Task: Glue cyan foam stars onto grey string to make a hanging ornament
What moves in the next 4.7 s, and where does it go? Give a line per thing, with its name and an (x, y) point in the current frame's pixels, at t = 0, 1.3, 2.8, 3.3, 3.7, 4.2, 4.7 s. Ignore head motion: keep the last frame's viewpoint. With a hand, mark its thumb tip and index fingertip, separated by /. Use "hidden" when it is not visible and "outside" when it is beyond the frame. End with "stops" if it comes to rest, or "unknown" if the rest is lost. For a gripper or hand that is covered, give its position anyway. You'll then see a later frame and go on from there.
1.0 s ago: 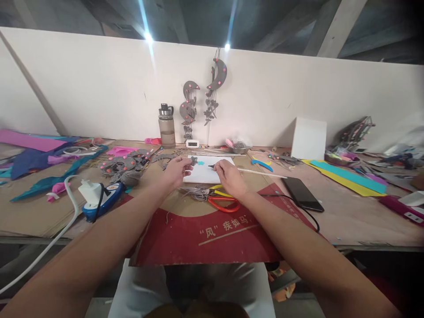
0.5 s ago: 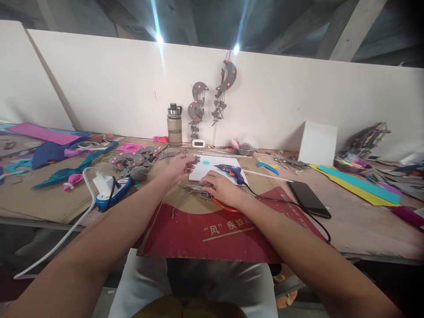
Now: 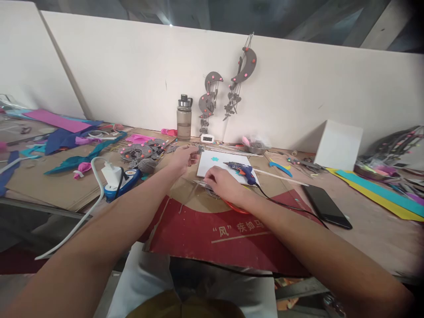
red and yellow handled scissors: (231, 204) (226, 201) (242, 167) (236, 170) stops
grey foam star on string: (199, 150) (194, 140) (210, 161) (208, 152) (209, 151) (209, 154) (208, 157)
left hand: (199, 148)/(196, 149) (195, 140)/(191, 141) (211, 163)/(207, 163) (208, 151)/(203, 152) (210, 151)/(203, 152) stops
right hand: (207, 178)/(207, 181) (201, 170)/(196, 172) (241, 176)/(236, 162) (241, 178)/(237, 166) (244, 179)/(239, 166) (248, 181)/(238, 167) (249, 181)/(238, 169)

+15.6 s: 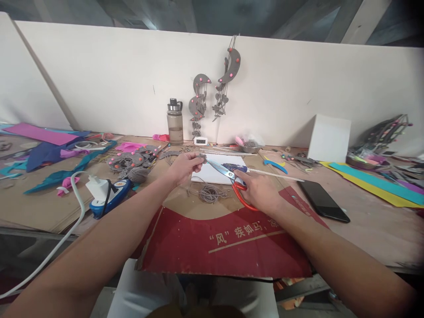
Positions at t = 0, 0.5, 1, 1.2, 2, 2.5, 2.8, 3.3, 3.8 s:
right hand: (245, 184)/(236, 172) (242, 184)/(235, 172) (241, 184)/(235, 171) (242, 185)/(236, 172) (245, 185)/(235, 172) (244, 186)/(235, 173) (243, 187)/(235, 174) (251, 194)/(236, 180) (242, 189)/(235, 177)

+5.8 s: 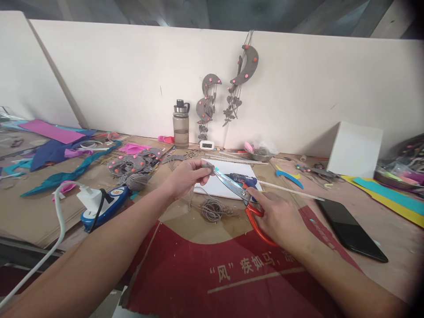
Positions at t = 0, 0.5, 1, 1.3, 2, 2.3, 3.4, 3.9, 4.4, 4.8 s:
red and yellow handled scissors: (246, 197) (245, 197) (245, 197) (246, 198) (253, 191) (261, 185) (250, 182) (247, 180) (249, 180) (247, 187)
grey foam star on string: (209, 167) (209, 167) (210, 169) (211, 170) (208, 167) (214, 173) (221, 185) (218, 178) (213, 171) (230, 193)
left hand: (214, 170)/(211, 174) (215, 171)/(212, 175) (215, 172)/(211, 176) (215, 171)/(212, 175) (212, 169)/(210, 164) (219, 177)/(216, 173) (227, 189)/(224, 186) (223, 178)/(221, 178) (219, 171)/(215, 172) (238, 198)/(234, 195)
right hand: (254, 205)/(247, 191) (254, 206)/(247, 192) (253, 207)/(247, 194) (255, 206)/(247, 193) (255, 204)/(247, 188) (250, 195)/(251, 180) (237, 194)/(240, 182) (236, 193)/(240, 176) (243, 188)/(245, 174) (237, 194)/(241, 178)

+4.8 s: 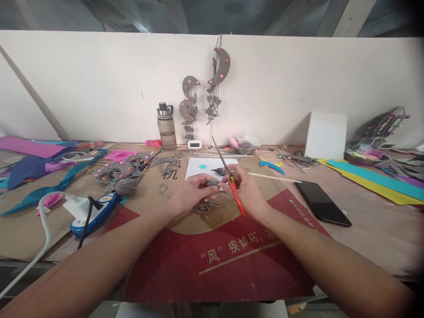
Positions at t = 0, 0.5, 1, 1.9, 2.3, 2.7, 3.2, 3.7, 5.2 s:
grey foam star on string: (214, 185) (204, 173) (199, 171) (202, 171) (198, 172) stops
left hand: (221, 188)/(219, 187) (210, 175)/(208, 176) (209, 174)/(207, 171) (209, 176)/(207, 175) (205, 174)/(203, 176) (205, 175)/(207, 174) (205, 176)/(205, 176) (204, 175)/(206, 175) (205, 177)/(204, 179)

